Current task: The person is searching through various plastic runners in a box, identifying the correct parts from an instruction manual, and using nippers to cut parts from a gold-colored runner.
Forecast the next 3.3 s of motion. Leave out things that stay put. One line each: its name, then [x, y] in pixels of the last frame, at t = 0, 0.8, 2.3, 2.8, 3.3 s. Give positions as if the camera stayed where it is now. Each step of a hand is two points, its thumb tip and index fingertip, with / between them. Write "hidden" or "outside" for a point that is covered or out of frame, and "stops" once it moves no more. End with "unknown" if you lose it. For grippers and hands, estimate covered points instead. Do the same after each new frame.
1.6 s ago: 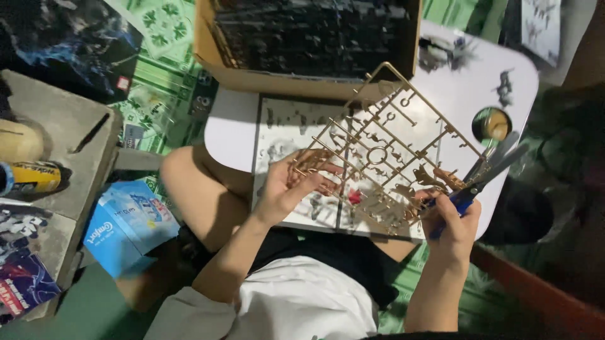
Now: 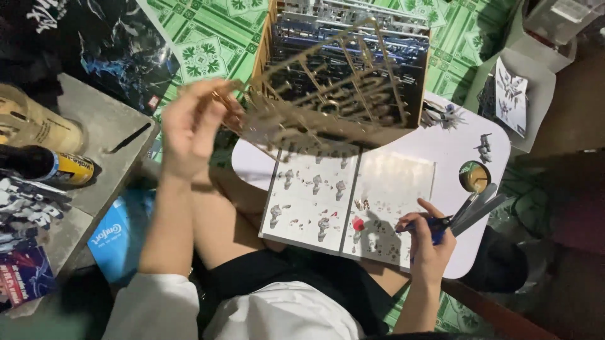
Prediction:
gold plastic runner: [326, 87] [307, 111] hidden [405, 70] [405, 159]
blue-handled nippers: [435, 227] [413, 228] [404, 219] stops
left hand: [221, 104]/[234, 88] [223, 68]/[222, 68] unknown
right hand: [418, 216]/[420, 200] [401, 223]/[410, 204] [394, 217]/[404, 203] [447, 123]/[509, 65] [462, 126]/[446, 119]

